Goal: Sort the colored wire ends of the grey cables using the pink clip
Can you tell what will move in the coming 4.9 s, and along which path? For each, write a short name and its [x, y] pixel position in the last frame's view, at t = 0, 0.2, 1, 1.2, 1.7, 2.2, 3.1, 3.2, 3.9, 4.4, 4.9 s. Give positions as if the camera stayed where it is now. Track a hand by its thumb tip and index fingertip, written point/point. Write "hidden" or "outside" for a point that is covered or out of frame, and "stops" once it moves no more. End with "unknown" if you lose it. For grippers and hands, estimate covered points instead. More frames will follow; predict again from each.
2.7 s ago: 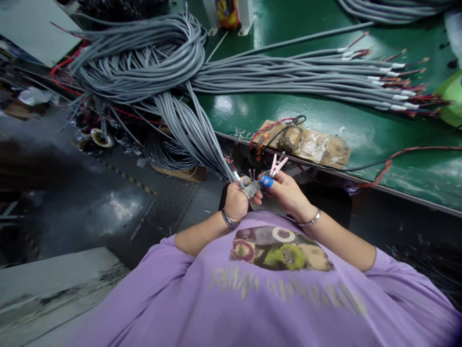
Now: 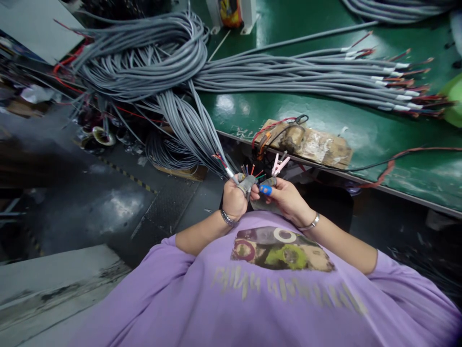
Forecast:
grey cables with colored wire ends: [235, 178] [234, 178] [240, 184] [240, 185] [239, 184] [235, 182] [235, 182] [235, 182] [238, 180] [246, 179] [246, 183]
left hand: [255, 175]/[249, 184] [255, 175]/[249, 184] [261, 186]/[256, 194] [261, 185]/[256, 194] [259, 184]/[255, 193] [257, 182]/[252, 190] [256, 180]/[252, 188] [256, 181]/[251, 188] [265, 181]/[257, 188] [271, 181]/[264, 190] [271, 185]/[263, 194]
right hand: [260, 188]/[265, 190] [259, 196]/[265, 195] [264, 180]/[268, 171] [267, 179]/[269, 172] [261, 182]/[269, 175] [265, 186]/[268, 174] [263, 184]/[267, 177] [262, 185]/[267, 178] [291, 153]/[275, 166] [290, 147]/[276, 161] [300, 148]/[276, 165]

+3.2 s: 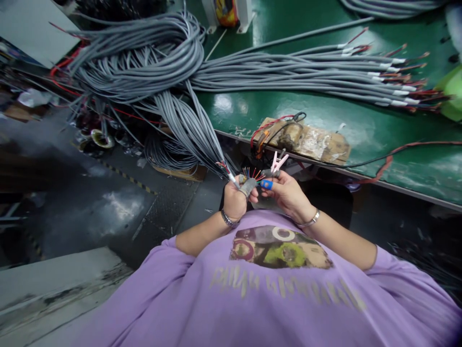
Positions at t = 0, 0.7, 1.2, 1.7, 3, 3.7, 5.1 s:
grey cables with colored wire ends: [235, 180] [237, 178] [245, 178] [245, 181] [244, 182] [245, 179] [241, 179]
left hand: [255, 179]/[251, 186] [264, 179]/[257, 186] [270, 179]/[263, 188] [270, 183]/[263, 192] [269, 184]/[263, 192] [268, 176]/[263, 185] [264, 177]/[260, 185]
right hand: [261, 183]/[266, 176] [289, 150]/[274, 164] [288, 145]/[274, 159] [299, 145]/[275, 162] [296, 145]/[273, 164] [290, 144]/[270, 160] [296, 160]/[273, 171]

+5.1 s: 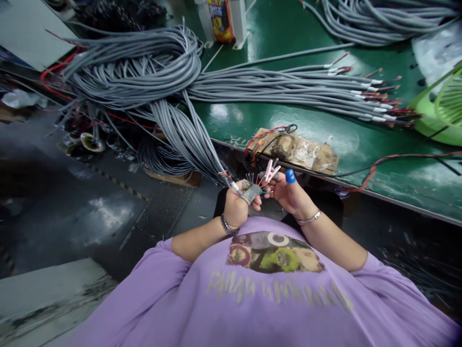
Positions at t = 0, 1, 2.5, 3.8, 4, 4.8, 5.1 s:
left hand: [259, 185]/[255, 193] [262, 193]/[256, 202] [265, 191]/[260, 199] [263, 191]/[257, 199] [261, 190]/[256, 196] [262, 188]/[258, 195] [263, 194]/[258, 201]
right hand: [288, 170]/[267, 180] [265, 190]/[261, 188] [291, 154]/[266, 169] [291, 153]/[264, 170] [282, 157]/[267, 170] [284, 157]/[268, 169] [274, 178]/[266, 186]

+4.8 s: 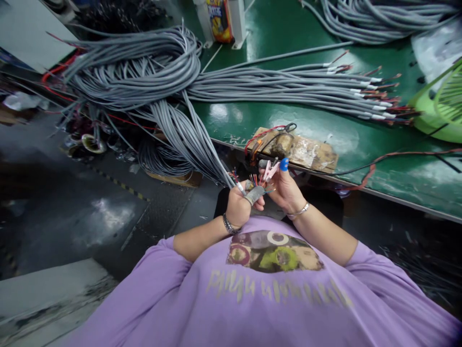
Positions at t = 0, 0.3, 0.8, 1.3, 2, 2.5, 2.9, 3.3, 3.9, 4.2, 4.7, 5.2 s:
left hand: [262, 188]/[258, 195] [263, 193]/[258, 200] [268, 197]/[261, 204] [265, 196]/[261, 202] [256, 187]/[257, 195] [259, 186]/[260, 191] [259, 187]/[259, 192] [260, 189]/[260, 196] [263, 185]/[261, 193] [262, 188]/[262, 196] [262, 185]/[261, 192] [263, 185]/[261, 192]
right hand: [283, 157]/[267, 168] [274, 177]/[266, 185] [267, 187]/[266, 185] [260, 191]/[263, 191] [282, 163]/[270, 174] [282, 156]/[268, 168] [288, 156]/[267, 170] [279, 157]/[266, 169] [280, 153]/[266, 165] [287, 153]/[266, 168] [282, 157]/[268, 170] [280, 155]/[267, 165]

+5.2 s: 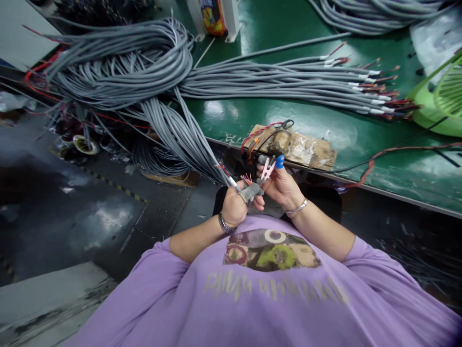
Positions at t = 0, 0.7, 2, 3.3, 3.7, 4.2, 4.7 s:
grey cables with colored wire ends: [235, 184] [234, 185] [251, 211] [246, 203] [241, 202] stops
left hand: [260, 185]/[258, 192] [261, 185]/[259, 193] [263, 215]/[263, 208] [268, 209]/[261, 210] [259, 201]/[254, 204] [262, 203]/[258, 209] [264, 200]/[257, 206]
right hand: [277, 154]/[264, 164] [282, 152]/[265, 167] [263, 211]/[265, 206] [254, 202]/[260, 200] [272, 187]/[266, 197] [256, 199]/[259, 198] [261, 186]/[268, 192]

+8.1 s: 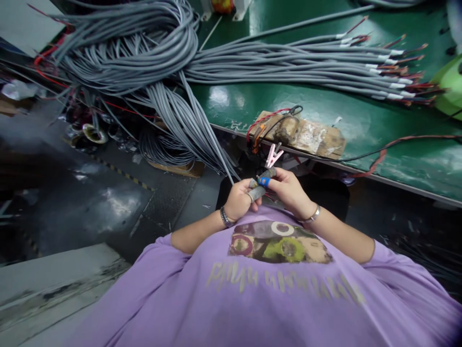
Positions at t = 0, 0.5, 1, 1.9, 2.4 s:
left hand: [267, 190]/[259, 194] [260, 181]/[253, 189] [266, 185]/[258, 193] [259, 180]/[251, 186] [254, 180]/[249, 186]
right hand: [258, 182]/[264, 182] [278, 174]/[273, 181] [263, 180]/[268, 181] [265, 181]/[267, 182] [275, 169]/[278, 176]

